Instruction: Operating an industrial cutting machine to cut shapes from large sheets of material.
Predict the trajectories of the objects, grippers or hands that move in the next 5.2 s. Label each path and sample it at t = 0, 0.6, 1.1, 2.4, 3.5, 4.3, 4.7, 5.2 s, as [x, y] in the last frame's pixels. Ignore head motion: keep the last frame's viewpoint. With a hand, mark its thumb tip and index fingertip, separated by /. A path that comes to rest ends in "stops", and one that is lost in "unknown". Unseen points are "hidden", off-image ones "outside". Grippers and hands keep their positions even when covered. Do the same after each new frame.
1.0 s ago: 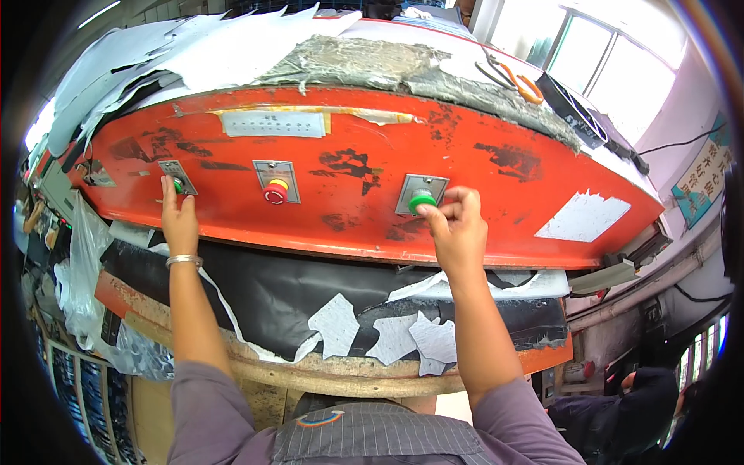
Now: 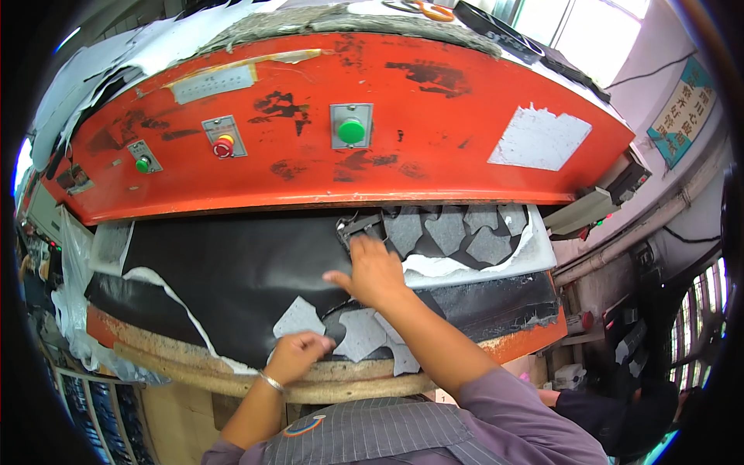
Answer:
metal cutting die: [362, 228] [387, 330] [376, 279] [344, 224] hidden [354, 263] [343, 315] [435, 392]
black leather cutout: hidden hidden [349, 380] [358, 413] stops
left hand: [325, 340]/[328, 341] [368, 312]/[374, 298] [354, 346]/[345, 332] [348, 261]/[317, 227] [314, 404]/[313, 398] [320, 393]/[324, 390] [318, 312]/[327, 298] [343, 335]/[341, 330]
right hand: [327, 282]/[350, 256] [398, 356]/[393, 310] [391, 300]/[386, 287] [368, 236]/[382, 212] [349, 428]/[348, 403] [317, 303]/[340, 272] [354, 323]/[360, 306] [445, 416]/[442, 394]

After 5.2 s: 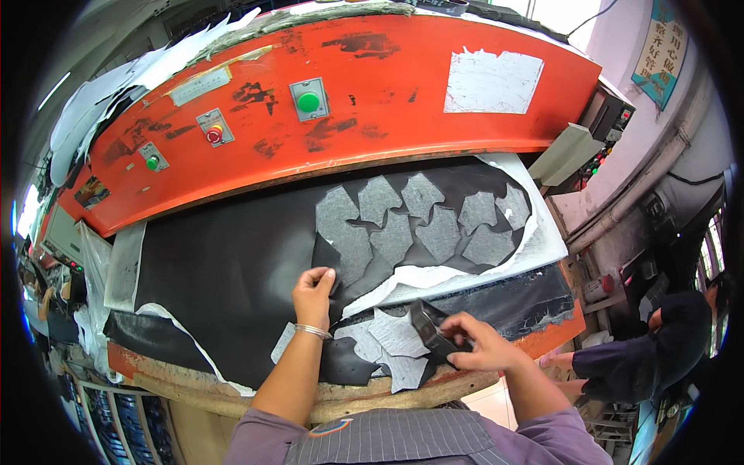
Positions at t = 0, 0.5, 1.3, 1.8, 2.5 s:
metal cutting die: [434, 329] [443, 334] [456, 341] [451, 326] [302, 259]
black leather cutout: [325, 257] [312, 297] [292, 366] [303, 368] [318, 372]
left hand: [328, 270]/[327, 268] [324, 280]/[317, 278] [280, 384]/[267, 364] [385, 354]/[374, 321] [293, 298]/[264, 254]
right hand: [451, 357]/[443, 330] [314, 266]/[313, 237] [419, 305]/[424, 263] [446, 350]/[457, 302] [323, 283]/[296, 288]

